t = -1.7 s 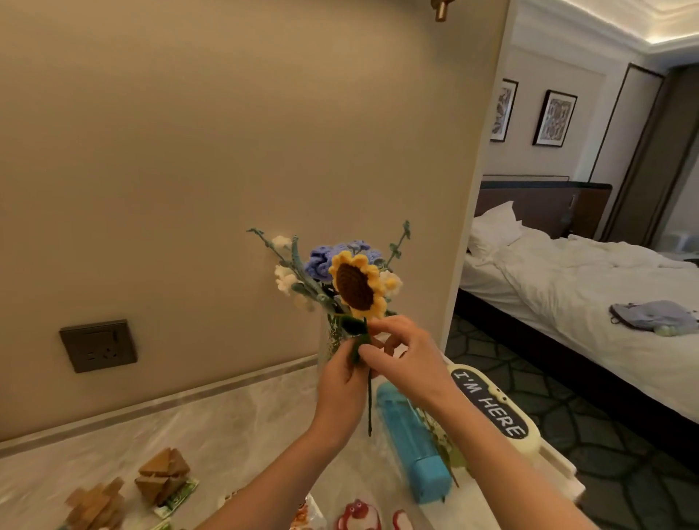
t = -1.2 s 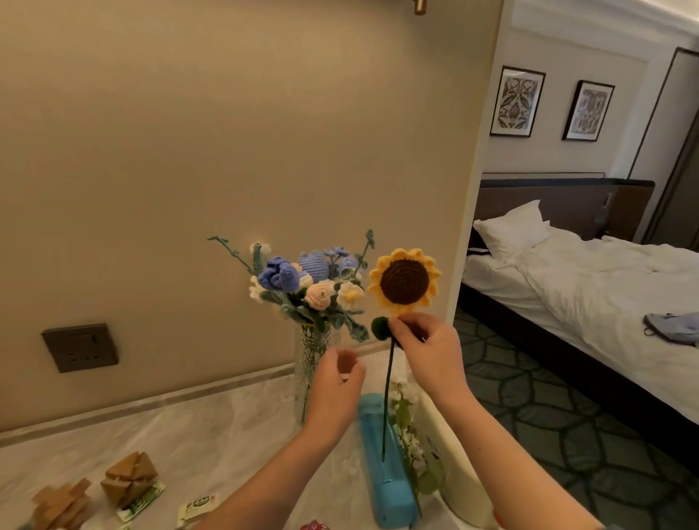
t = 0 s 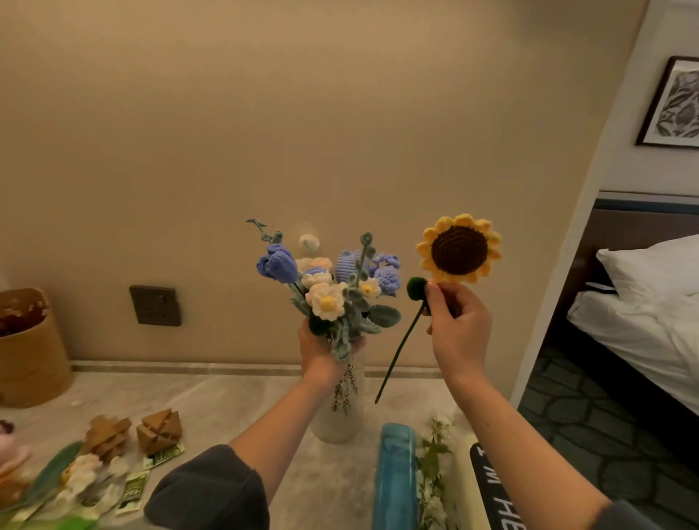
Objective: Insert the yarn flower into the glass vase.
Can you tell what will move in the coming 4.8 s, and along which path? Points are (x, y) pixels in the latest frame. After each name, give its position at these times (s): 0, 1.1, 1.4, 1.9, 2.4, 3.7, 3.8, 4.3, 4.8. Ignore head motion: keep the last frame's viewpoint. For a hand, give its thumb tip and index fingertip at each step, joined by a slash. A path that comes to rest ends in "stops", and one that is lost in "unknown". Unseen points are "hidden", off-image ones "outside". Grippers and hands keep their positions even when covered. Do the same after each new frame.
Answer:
yarn sunflower: (458, 255) (395, 110) (371, 130) (350, 222) (350, 240) (345, 233) stops
left hand: (362, 340)/(325, 316) (346, 342)/(328, 309) (345, 346)/(340, 322) (348, 346)/(345, 322) (361, 350)/(356, 321) (373, 403)/(346, 383) (356, 404)/(337, 383) (198, 416)/(186, 399) (17, 485)/(27, 469)
right hand: (431, 283)/(427, 285) (376, 153)/(376, 153) (358, 171)/(357, 172) (343, 256)/(364, 260) (363, 260)/(373, 236) (424, 371)/(418, 366) (407, 377)/(399, 379) (237, 396)/(224, 399) (56, 460)/(80, 437)

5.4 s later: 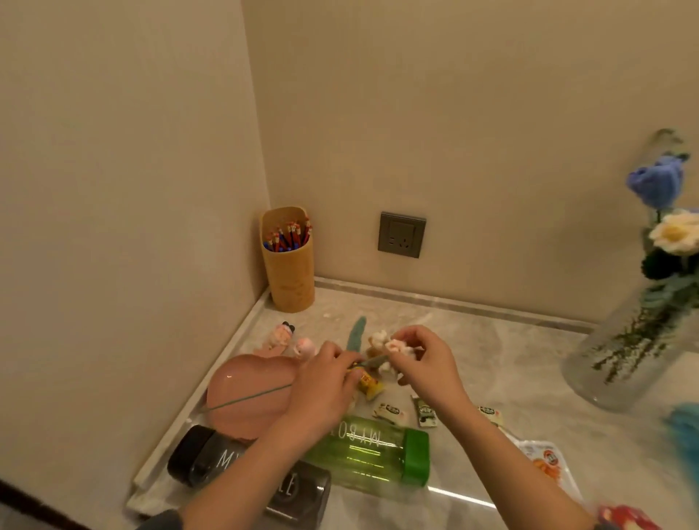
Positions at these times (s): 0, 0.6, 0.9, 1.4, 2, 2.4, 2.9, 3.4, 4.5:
white and peach yarn flower stem: (377, 352) (594, 240) outside outside outside outside outside outside outside
left hand: (361, 366)/(365, 352) (545, 271)/(557, 260) outside outside outside outside outside outside (692, 320)/outside
right hand: (386, 351)/(390, 342) outside outside outside outside outside outside outside outside

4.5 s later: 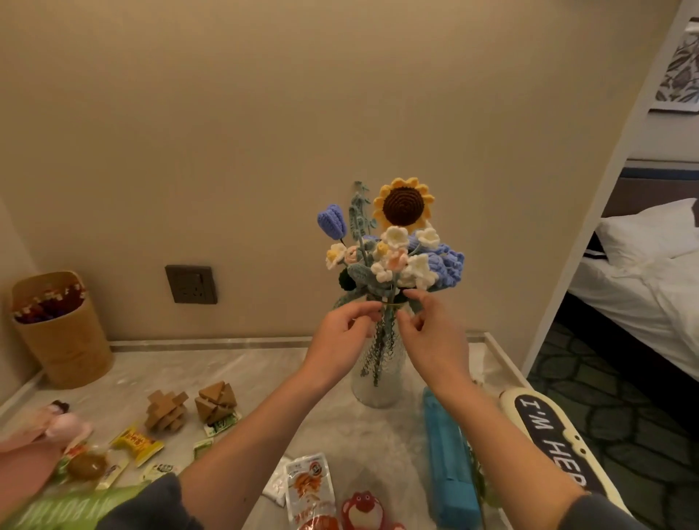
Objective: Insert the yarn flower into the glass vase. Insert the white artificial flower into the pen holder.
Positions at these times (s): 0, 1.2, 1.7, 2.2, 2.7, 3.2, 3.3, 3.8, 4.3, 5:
white artificial flower sprig with large leaves: (478, 435) (478, 435) (470, 430) (452, 428) (443, 401) (347, 408) (319, 410) (201, 393) (92, 352) outside
white artificial flower sprig: hidden (481, 405) (476, 405) (451, 401) (447, 373) (361, 386) (327, 381) (207, 343) (124, 305) (69, 186)
left hand: (364, 318)/(385, 303) (457, 442)/(459, 406) (443, 422)/(457, 415) (438, 421)/(448, 421) (437, 379)/(434, 402) (351, 395)/(339, 421) (321, 400)/(316, 423) (197, 386)/(213, 385) (90, 356)/(103, 348) outside
right hand: (400, 308)/(404, 287) (484, 450)/(486, 411) (460, 465)/(467, 430) (455, 460)/(459, 434) (433, 410)/(431, 399) (323, 448)/(319, 416) (299, 456)/(297, 435) (228, 389)/(224, 396) (114, 354)/(105, 354) (56, 210)/(39, 202)

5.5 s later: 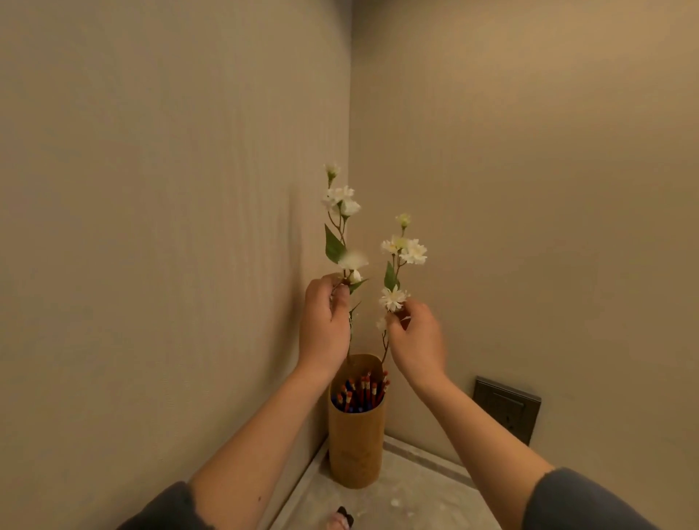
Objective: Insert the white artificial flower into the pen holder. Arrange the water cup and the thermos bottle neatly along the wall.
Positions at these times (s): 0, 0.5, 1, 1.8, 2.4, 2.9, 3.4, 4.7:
white artificial flower sprig with large leaves: (345, 257) (348, 309) (345, 335) (340, 341) stops
white artificial flower sprig: (395, 280) (391, 326) (407, 350) stops
left hand: (343, 286)/(351, 280) (342, 334)/(351, 331) (341, 361)/(340, 351) (343, 461)/(344, 440) outside outside outside outside
right hand: (390, 311)/(386, 312) (382, 358)/(378, 360) (379, 381)/(383, 363) (413, 485)/(422, 454) outside outside unknown

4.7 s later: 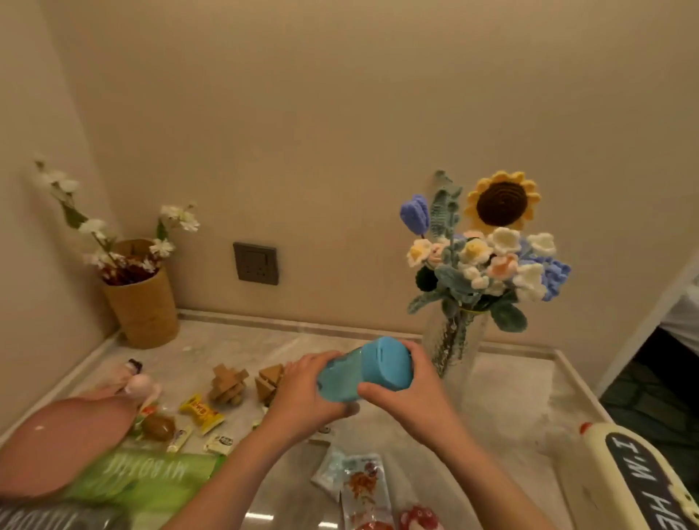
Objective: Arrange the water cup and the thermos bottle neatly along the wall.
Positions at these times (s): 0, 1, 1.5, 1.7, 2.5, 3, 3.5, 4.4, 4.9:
blue water bottle: (363, 370) (200, 299) (202, 294) stops
green water bottle: (147, 481) (147, 481) (147, 481) (147, 481) (147, 481) (147, 481) (147, 481) (187, 392) (211, 300)
left hand: (359, 410)/(345, 354) (191, 309)/(184, 290) (182, 327)/(187, 309) (185, 327)/(184, 311) (181, 324)/(184, 299) (172, 324)/(173, 308) (157, 426)/(175, 402) (153, 434)/(172, 373) (203, 330)/(182, 292)
right hand: (359, 392)/(383, 349) (179, 283)/(207, 259) (182, 284)/(205, 259) (182, 288)/(200, 261) (177, 275)/(196, 256) (184, 285)/(219, 263) (170, 419)/(189, 384) (165, 409)/(213, 332) (181, 306)/(218, 288)

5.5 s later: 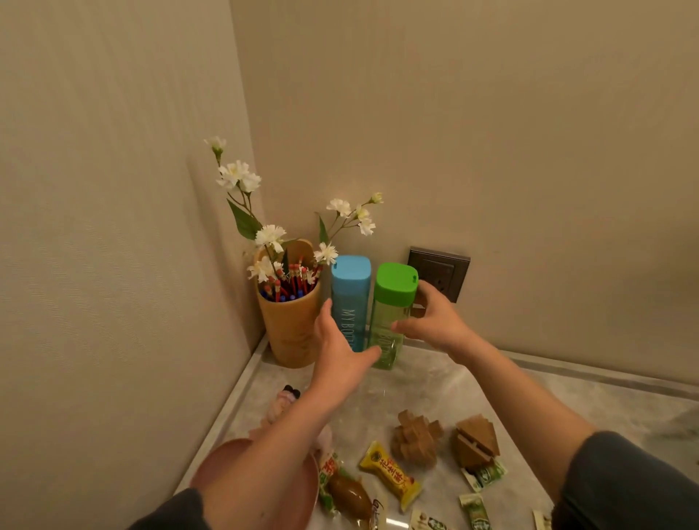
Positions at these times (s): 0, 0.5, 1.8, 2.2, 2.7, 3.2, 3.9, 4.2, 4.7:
green water bottle: (390, 315) (385, 312) (384, 302) stops
gray bottle with black cap: outside outside outside outside outside outside (428, 343) (432, 341) (432, 336)
left hand: (381, 348)/(330, 295) (383, 345)/(327, 291) outside outside outside (304, 518)/(253, 478) (433, 338)/(403, 286) (434, 331)/(412, 282) (413, 364)/(405, 335)
right hand: (391, 329)/(400, 287) (388, 324)/(397, 285) outside outside outside outside/(305, 507) (421, 369)/(434, 313) (424, 363)/(439, 315) (421, 367)/(439, 321)

